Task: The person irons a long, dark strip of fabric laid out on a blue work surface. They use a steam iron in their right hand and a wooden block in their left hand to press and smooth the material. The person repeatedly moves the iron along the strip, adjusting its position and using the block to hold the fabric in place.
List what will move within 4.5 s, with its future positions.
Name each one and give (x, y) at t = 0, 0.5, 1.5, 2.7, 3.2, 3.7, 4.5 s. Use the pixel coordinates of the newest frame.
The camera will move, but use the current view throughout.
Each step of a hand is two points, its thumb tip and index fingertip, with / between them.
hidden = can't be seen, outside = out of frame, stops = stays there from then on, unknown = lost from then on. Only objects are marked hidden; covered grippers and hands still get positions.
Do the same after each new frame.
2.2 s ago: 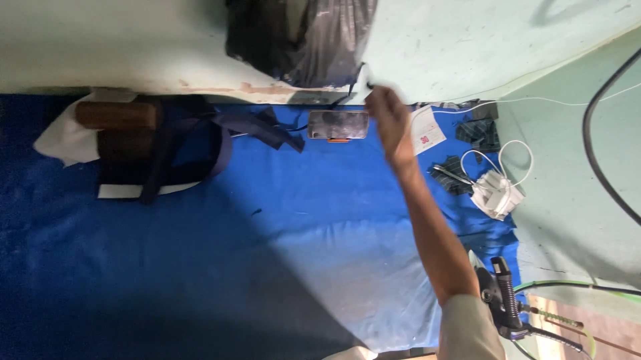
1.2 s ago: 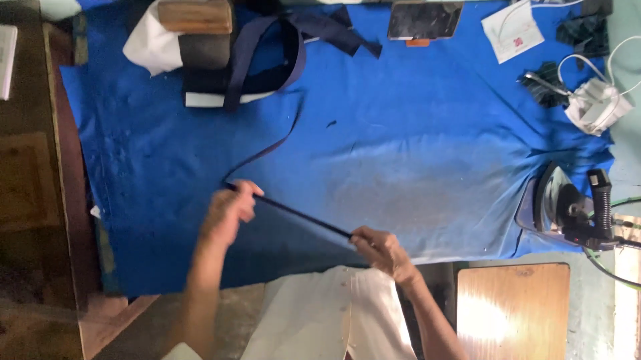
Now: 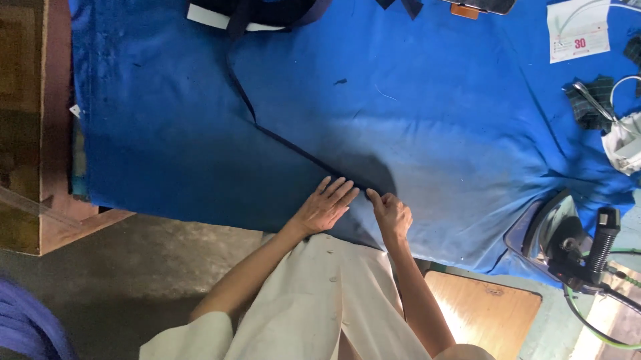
right hand: (369, 190)/(379, 212) (435, 207)/(434, 206) (594, 219)/(588, 231) unknown

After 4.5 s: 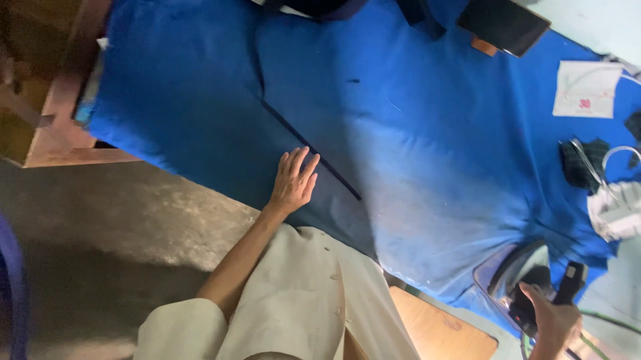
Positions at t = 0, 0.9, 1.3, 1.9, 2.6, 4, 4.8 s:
steam iron with black handle: (536, 288) (528, 285) (529, 283) (504, 289) (497, 287) (497, 280) (498, 280)
left hand: (315, 175)/(318, 157) (333, 197)/(343, 183) (331, 196)/(339, 177) (333, 196)/(345, 182) (333, 195)/(345, 182) (330, 190)/(344, 180) (329, 191)/(340, 174)
right hand: (524, 282)/(552, 314) (568, 271)/(549, 290) (569, 270)/(550, 284) (549, 273)/(526, 285) (549, 270)/(526, 279) stops

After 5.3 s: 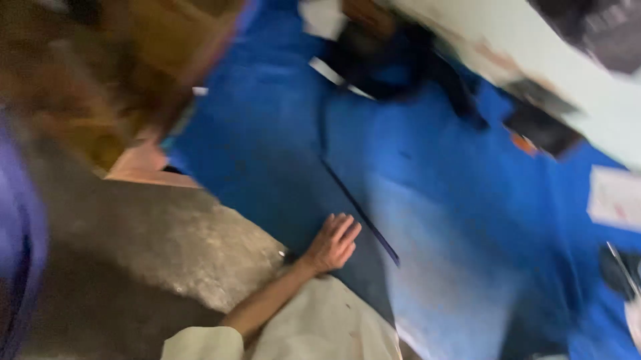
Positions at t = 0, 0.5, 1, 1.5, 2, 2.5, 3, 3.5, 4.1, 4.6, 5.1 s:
steam iron with black handle: (489, 348) (438, 305) (389, 264) (372, 223) (348, 196) (352, 199) (344, 189) (377, 244) (350, 196) (336, 172) (335, 169)
brown wooden block: (369, 14) (369, 14) (369, 14) (369, 14) (369, 14) (369, 14) hidden hidden hidden (371, 25) (311, 92)
left hand: (354, 244)/(361, 225) (342, 237)/(350, 220) (348, 223)/(364, 212) (319, 177)/(328, 163) (242, 125)/(244, 120) (126, 149)/(150, 146) (264, 147)/(254, 134) (328, 161)/(314, 151) (325, 156)/(313, 149) (368, 23)/outside unknown
right hand: (544, 323)/(529, 328) (489, 335)/(494, 327) (375, 271)/(394, 272) (353, 233)/(372, 233) (337, 196)/(357, 207) (343, 199)/(363, 208) (328, 190)/(349, 198) (359, 256)/(380, 258) (327, 206)/(348, 206) (312, 172)/(335, 184) (309, 170)/(331, 179)

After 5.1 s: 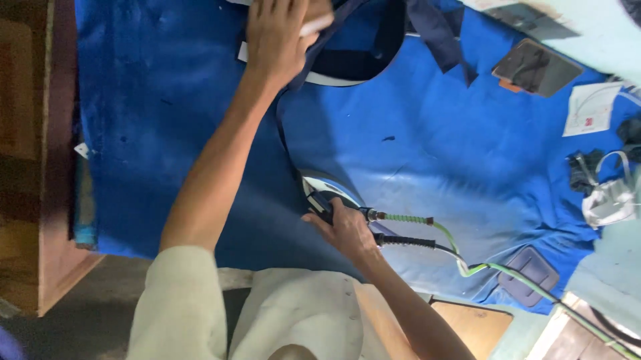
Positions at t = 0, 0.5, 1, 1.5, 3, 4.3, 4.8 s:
steam iron with black handle: (330, 203) (335, 212) (337, 213) (335, 223) (341, 228) (335, 219) (367, 243)
brown wooden block: (256, 114) (221, 210) (231, 221) (229, 221) (227, 221) (232, 213) (233, 215)
right hand: (305, 220)/(329, 213) (309, 224)/(332, 217) (312, 226)/(335, 215) (312, 231)/(333, 228) (320, 239)/(342, 234) (314, 226)/(337, 225) (347, 258)/(367, 253)

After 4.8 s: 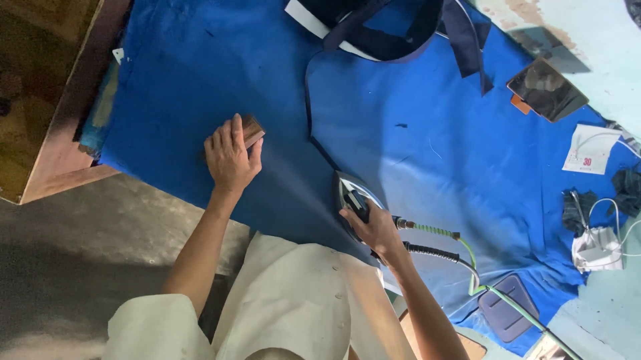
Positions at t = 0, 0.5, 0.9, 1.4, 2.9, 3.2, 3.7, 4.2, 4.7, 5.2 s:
long narrow navy fabric strip: (317, 146) (317, 146) (317, 146) (317, 146) (339, 173) (346, 172) stops
steam iron with black handle: (359, 205) (331, 165) (339, 179) (383, 229) (376, 218) (395, 241) (374, 212) (393, 235) (367, 200) (396, 241)
brown wooden block: (238, 138) (239, 137) (258, 137) (317, 150) (314, 148) (314, 148) (310, 141) stops
left hand: (262, 139)/(237, 117) (264, 139)/(239, 116) (283, 147)/(273, 117) (331, 174)/(350, 153) (412, 271)/(411, 255) (367, 260)/(367, 254) (330, 161)/(337, 136) (328, 156)/(340, 131) stops
right hand: (336, 213)/(356, 219) (310, 164)/(332, 175) (317, 181)/(338, 189) (366, 242)/(384, 241) (356, 222)/(377, 223) (378, 253)/(395, 242) (354, 221)/(375, 220) (376, 247)/(391, 253) (347, 207)/(367, 214) (374, 257)/(392, 256)

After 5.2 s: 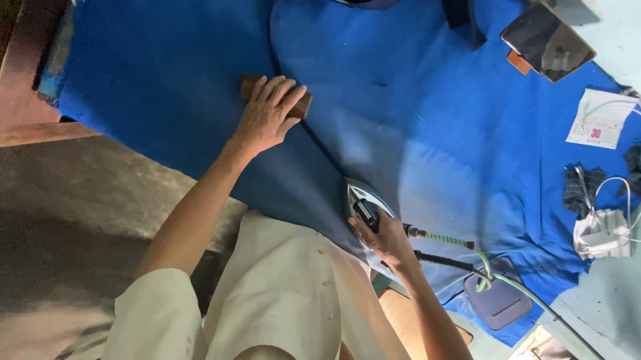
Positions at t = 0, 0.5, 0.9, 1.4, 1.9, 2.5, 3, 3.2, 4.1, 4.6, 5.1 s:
steam iron with black handle: (370, 210) (327, 159) (351, 185) (339, 173) (327, 164) (382, 214) (372, 208) (354, 187) (314, 149) (301, 126) (374, 207)
brown wooden block: (275, 96) (274, 97) (277, 96) (274, 97) (274, 98) (313, 142) (297, 125) (242, 85) (184, 54) (187, 55) (306, 131)
left hand: (299, 117)/(308, 87) (297, 116)/(306, 87) (300, 114)/(309, 84) (297, 117)/(309, 85) (297, 119)/(308, 89) (321, 165)/(345, 149) (307, 150)/(332, 130) (267, 108)/(276, 76) (244, 93)/(253, 79) (221, 77)/(218, 35) (311, 153)/(338, 141)
right hand: (344, 225)/(365, 227) (306, 159)/(328, 168) (326, 193)/(347, 202) (317, 186)/(340, 192) (301, 173)/(325, 183) (357, 225)/(373, 232) (349, 218)/(367, 224) (327, 196)/(348, 203) (286, 155)/(314, 168) (272, 121)/(298, 139) (352, 216)/(367, 225)

